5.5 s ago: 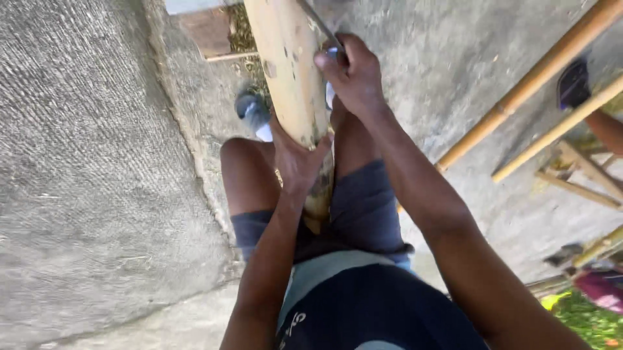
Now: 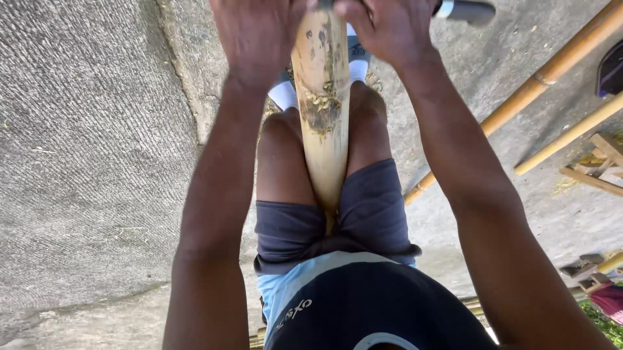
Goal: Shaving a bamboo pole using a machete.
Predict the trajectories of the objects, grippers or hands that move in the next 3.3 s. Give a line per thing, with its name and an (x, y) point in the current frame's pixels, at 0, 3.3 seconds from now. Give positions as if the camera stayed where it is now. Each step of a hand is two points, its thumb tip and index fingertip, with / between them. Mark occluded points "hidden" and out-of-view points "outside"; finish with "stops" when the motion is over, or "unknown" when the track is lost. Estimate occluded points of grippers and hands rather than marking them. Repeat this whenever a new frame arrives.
machete with black handle: (360, 3) outside
left hand: outside (284, 4)/(264, 3)
right hand: (350, 6)/(366, 6) (332, 13)/(348, 14)

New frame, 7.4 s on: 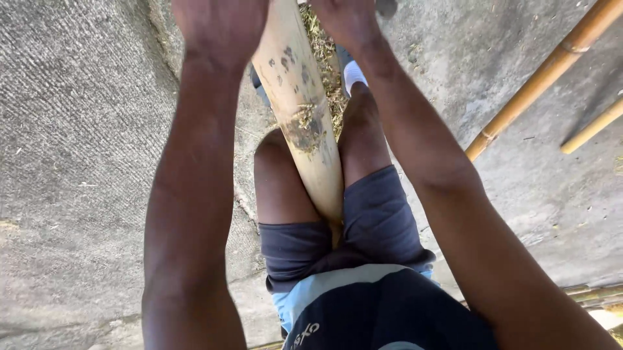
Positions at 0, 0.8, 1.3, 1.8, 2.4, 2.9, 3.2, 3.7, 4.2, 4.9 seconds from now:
machete with black handle: (382, 6) (318, 52) (313, 26) (317, 73) (327, 99) (329, 94) (320, 54) (333, 77) (412, 55) (328, 90)
left hand: (284, 18)/(255, 17) (297, 39)/(275, 36) unknown
right hand: (316, 12)/(321, 13) (316, 60)/(334, 64) (312, 34)/(330, 43) (317, 70)/(337, 79) (320, 91)/(341, 99) (320, 101)/(349, 105) (311, 70)/(331, 64) (315, 92)/(344, 93) (326, 109)/(354, 111) (311, 96)/(347, 96)

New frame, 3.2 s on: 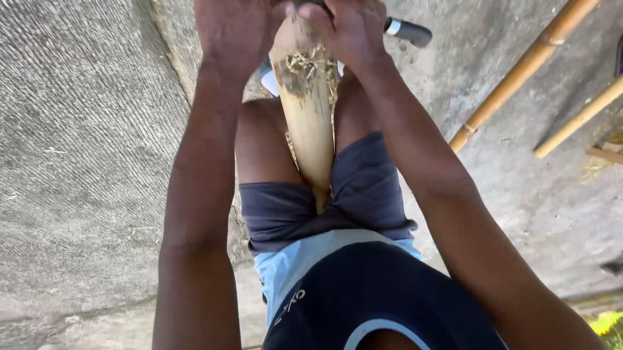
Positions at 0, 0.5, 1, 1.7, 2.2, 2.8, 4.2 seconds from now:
machete with black handle: (316, 5) (327, 32) (405, 12) (321, 44) (326, 2) (326, 17) (326, 1)
left hand: (287, 12)/(263, 9) (286, 27)/(264, 25) (304, 59)/(281, 52) (298, 43)/(274, 36) (288, 4)/(275, 6) (289, 17)/(273, 16) (284, 25)/(271, 25)
right hand: (307, 16)/(326, 17) (309, 42)/(337, 48) (317, 66)/(344, 73) (304, 48)/(339, 54) (309, 17)/(338, 22) (307, 19)/(337, 27) (308, 27)/(335, 31)

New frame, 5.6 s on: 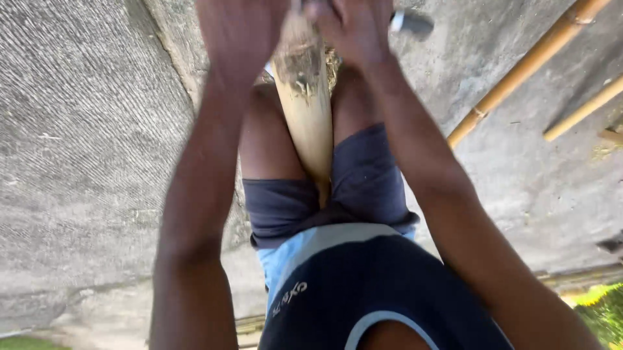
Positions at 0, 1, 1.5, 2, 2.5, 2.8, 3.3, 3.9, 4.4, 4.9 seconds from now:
machete with black handle: (316, 5) (313, 46) (314, 46) (321, 64) (328, 14) (347, 29) (329, 114) (327, 99) (329, 104) (328, 98)
thick pale bamboo pole: (302, 78) (302, 78) (302, 78) (302, 78) (295, 66) (295, 73) (298, 81) (301, 72) (303, 69) (301, 60)
left hand: (271, 17)/(262, 14) (288, 27)/(280, 16) (292, 31)/(280, 23) (302, 88)/(269, 60) (327, 120)/(281, 93) (329, 119)/(281, 94) (329, 115)/(278, 95) (329, 113)/(281, 92) (329, 114)/(273, 95) (330, 117)/(271, 96)

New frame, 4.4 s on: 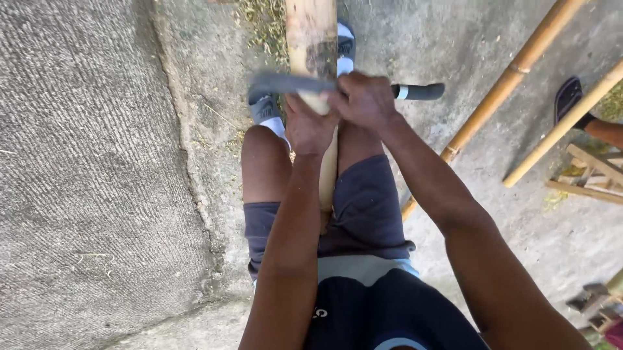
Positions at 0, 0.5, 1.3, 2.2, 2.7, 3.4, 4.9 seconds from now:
machete with black handle: (341, 87) (339, 84) (341, 74) (340, 67) (343, 73) (335, 17) (330, 35)
thick pale bamboo pole: (312, 66) (311, 59) (311, 83) (305, 78) (307, 87) stops
left hand: (338, 103)/(285, 86) (340, 103)/(284, 84) (339, 105)/(283, 87) (338, 103)/(280, 83) (320, 56)/(303, 30) (303, 25)/(267, 5) outside/(250, 6)
right hand: (325, 89)/(350, 86) (330, 84)/(352, 83) (326, 82)/(351, 84) (329, 75)/(350, 80) (324, 83)/(341, 69) (367, 43)/(380, 24) (336, 46)/(359, 46)

